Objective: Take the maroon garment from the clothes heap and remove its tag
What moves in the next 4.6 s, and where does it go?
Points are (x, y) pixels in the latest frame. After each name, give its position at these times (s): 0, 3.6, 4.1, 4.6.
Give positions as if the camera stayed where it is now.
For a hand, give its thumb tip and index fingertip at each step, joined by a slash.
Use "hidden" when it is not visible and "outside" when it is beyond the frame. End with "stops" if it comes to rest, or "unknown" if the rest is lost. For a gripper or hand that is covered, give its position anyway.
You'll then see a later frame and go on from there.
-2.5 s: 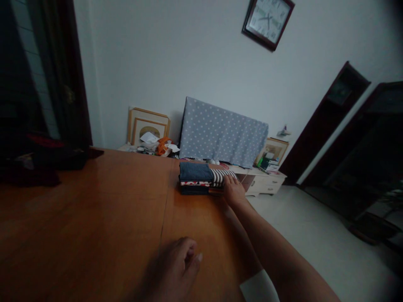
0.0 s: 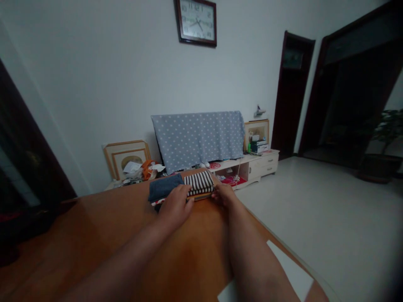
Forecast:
folded black-and-white striped garment: (199, 183) (205, 189) (201, 185) (199, 183)
left hand: (193, 198)/(194, 190) (216, 181)/(211, 176) unknown
right hand: (214, 185)/(213, 187) (221, 182)/(219, 185) (222, 180)/(216, 184) (214, 180)/(211, 177)

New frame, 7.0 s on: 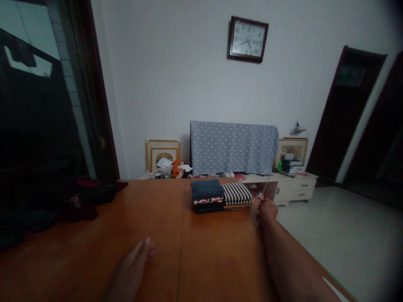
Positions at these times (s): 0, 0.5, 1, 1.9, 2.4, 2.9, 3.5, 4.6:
left hand: (148, 239)/(152, 249) (148, 242)/(155, 254) (144, 248)/(152, 260) (143, 249)/(155, 256) (139, 245)/(151, 252) unknown

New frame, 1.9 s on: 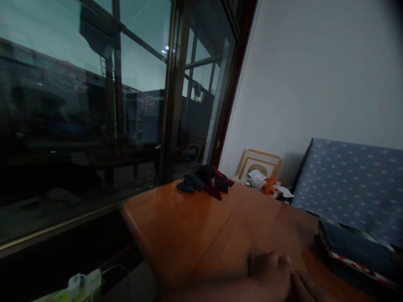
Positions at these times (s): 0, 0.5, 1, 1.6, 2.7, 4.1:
left hand: (288, 257)/(289, 270) (282, 249)/(287, 264) unknown

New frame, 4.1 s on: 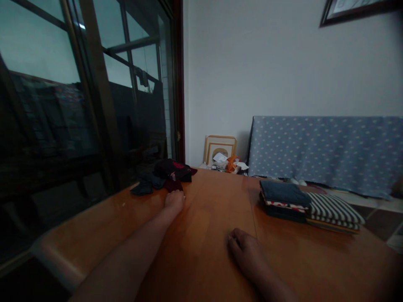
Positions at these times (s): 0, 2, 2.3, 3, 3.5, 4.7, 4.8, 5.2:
maroon garment: (174, 185) (222, 216) (242, 219) (228, 212) (227, 210) (218, 222) (218, 222) (217, 226)
black garment with red print: (173, 169) hidden (178, 185) (184, 186) (173, 177) stops
right hand: (231, 239)/(232, 245) (254, 222)/(251, 227) (313, 226)/(303, 227) (245, 227)/(245, 231) (244, 232)/(241, 232) (252, 223)/(254, 217) (244, 230)/(249, 218) (250, 237)/(245, 234)

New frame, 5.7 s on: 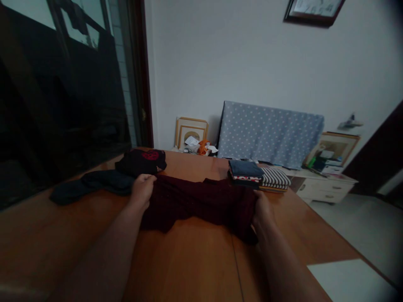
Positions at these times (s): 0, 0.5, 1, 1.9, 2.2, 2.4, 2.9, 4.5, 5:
maroon garment: (198, 203) (195, 204) (188, 206) (193, 214) (195, 214) (194, 210) (196, 207) (194, 210) (196, 223)
left hand: (156, 178)/(155, 178) (154, 179)/(153, 178) (168, 190)/(166, 190) (166, 178)/(164, 182) (185, 211)/(183, 206) (183, 218)/(186, 208) (164, 176)/(164, 176) unknown
right hand: (250, 191)/(248, 189) (254, 191)/(253, 190) (218, 213)/(220, 200) (236, 192)/(237, 195) (217, 215)/(217, 204) (218, 214)/(216, 206) (231, 194)/(229, 198) (235, 195)/(231, 190) (239, 192)/(235, 190)

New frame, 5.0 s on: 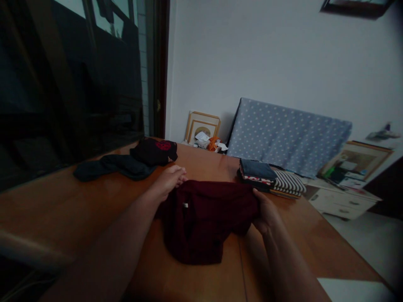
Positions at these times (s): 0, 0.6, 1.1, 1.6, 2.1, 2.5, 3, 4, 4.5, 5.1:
maroon garment: (205, 215) (201, 220) (205, 220) (204, 221) (204, 224) stops
left hand: (189, 170)/(187, 174) (199, 196)/(197, 197) (212, 192)/(213, 189) (211, 191)/(214, 183) (223, 201)/(225, 198) (221, 203)/(223, 202) (221, 203)/(223, 203) (221, 205)/(224, 205) stops
right hand: (251, 191)/(247, 189) (242, 193)/(241, 189) (221, 201)/(222, 195) (223, 202)/(222, 198) (228, 196)/(229, 206) (229, 196)/(230, 205) (228, 196)/(229, 205) (227, 196)/(227, 204) stops

